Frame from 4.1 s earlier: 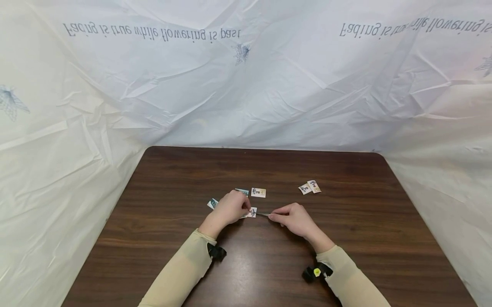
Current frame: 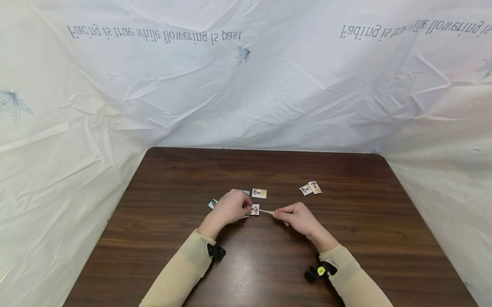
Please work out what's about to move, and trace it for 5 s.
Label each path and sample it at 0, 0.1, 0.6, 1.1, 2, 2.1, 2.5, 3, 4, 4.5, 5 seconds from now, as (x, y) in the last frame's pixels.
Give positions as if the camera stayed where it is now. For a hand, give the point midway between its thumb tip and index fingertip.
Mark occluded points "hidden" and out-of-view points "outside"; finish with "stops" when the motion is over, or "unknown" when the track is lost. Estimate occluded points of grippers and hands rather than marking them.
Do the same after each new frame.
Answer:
metal tweezers: (270, 212) (271, 212) (272, 211) (271, 213) (273, 212) (274, 212) (280, 207) (288, 206) (300, 201) (311, 199) (325, 199)
orange and white stamp: (253, 210) (253, 209) (255, 212) (254, 215) (257, 210) (257, 210) (263, 204) (271, 201) (283, 195) (296, 193) (309, 193)
left hand: (253, 211) (253, 210) (253, 209) (253, 215) (255, 211) (255, 211) (258, 210) (265, 208) (276, 207) stops
right hand: (276, 217) (277, 216) (278, 214) (276, 218) (279, 216) (279, 215) (286, 212) (294, 210) (306, 206) (319, 204) (333, 204)

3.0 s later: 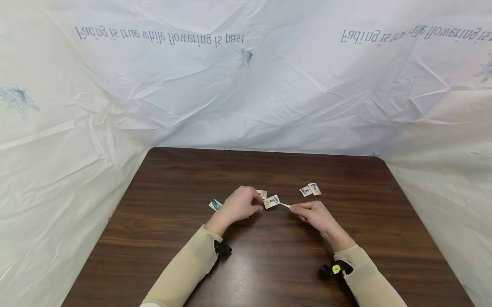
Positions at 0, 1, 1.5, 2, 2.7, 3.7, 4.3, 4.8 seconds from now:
metal tweezers: (288, 206) (300, 202) (311, 200) (325, 200) (330, 200) (326, 198) (287, 199) (279, 197)
orange and white stamp: (271, 201) (283, 196) (296, 194) (309, 194) (315, 195) stops
left hand: (265, 208) (276, 208) (277, 207) (277, 209) (277, 210) (264, 201) (260, 193) (262, 194)
right hand: (293, 210) (306, 207) (319, 205) (332, 205) (339, 206) (333, 201) (296, 205) (286, 202)

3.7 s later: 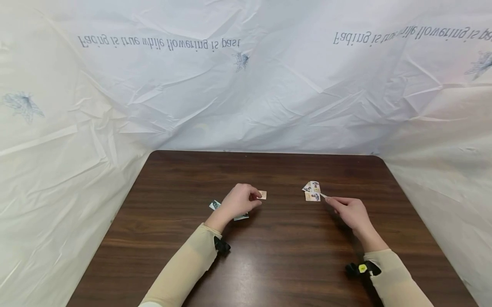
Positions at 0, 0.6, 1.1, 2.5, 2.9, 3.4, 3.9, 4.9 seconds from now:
metal tweezers: (324, 197) (286, 198) (278, 197) (275, 196) (275, 196) (274, 197) stops
right hand: (331, 200) (294, 204) (285, 202) (281, 201) (281, 201) (280, 201) (277, 199) (275, 198)

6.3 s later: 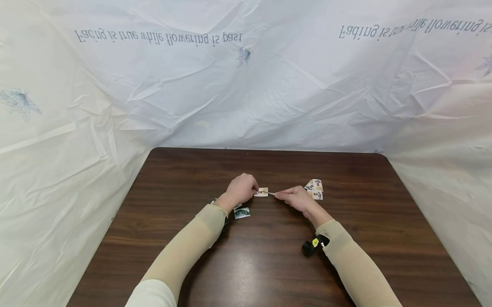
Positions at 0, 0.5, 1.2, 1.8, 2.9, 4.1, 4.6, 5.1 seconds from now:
metal tweezers: (273, 194) (273, 194) (275, 194) (282, 194) (320, 195) (336, 199) (341, 198) (342, 197)
orange and white stamp: (261, 192) (261, 191) (263, 192) (269, 191) (306, 194) (321, 195) stops
left hand: (259, 192) (259, 192) (260, 192) (263, 190) (268, 195) (275, 197) (273, 196) (269, 195)
right hand: (278, 196) (278, 196) (280, 196) (286, 196) (328, 198) (345, 205) (353, 205) (353, 204)

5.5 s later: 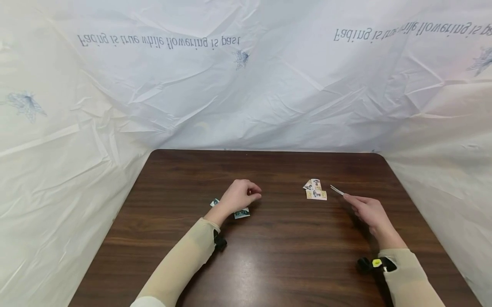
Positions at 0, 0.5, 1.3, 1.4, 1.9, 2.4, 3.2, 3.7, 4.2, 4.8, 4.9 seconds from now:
metal tweezers: (340, 192) (332, 190) (279, 200) (271, 203) (249, 208) (245, 211) stops
left hand: (262, 195) (245, 192) (234, 199) (235, 199) (235, 200) stops
right hand: (350, 198) (343, 195) (288, 206) (279, 209) (254, 217) (251, 218) stops

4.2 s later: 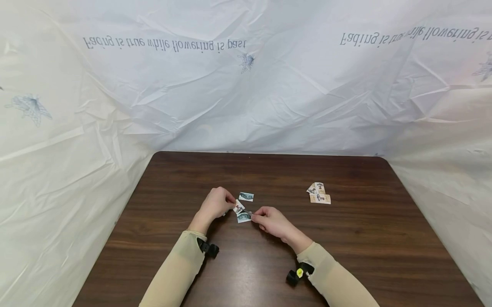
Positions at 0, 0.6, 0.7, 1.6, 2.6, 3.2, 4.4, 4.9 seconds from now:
metal tweezers: (248, 214) (247, 215) (247, 215) (248, 215) (249, 215) (250, 214) (259, 206) (264, 205)
orange and white stamp: (238, 206) (239, 207) (239, 207) (238, 207) (239, 206) (240, 204) (249, 198) (254, 196)
right hand: (253, 221) (252, 220) (252, 220) (253, 220) (253, 220) (254, 219) (264, 213) (269, 211)

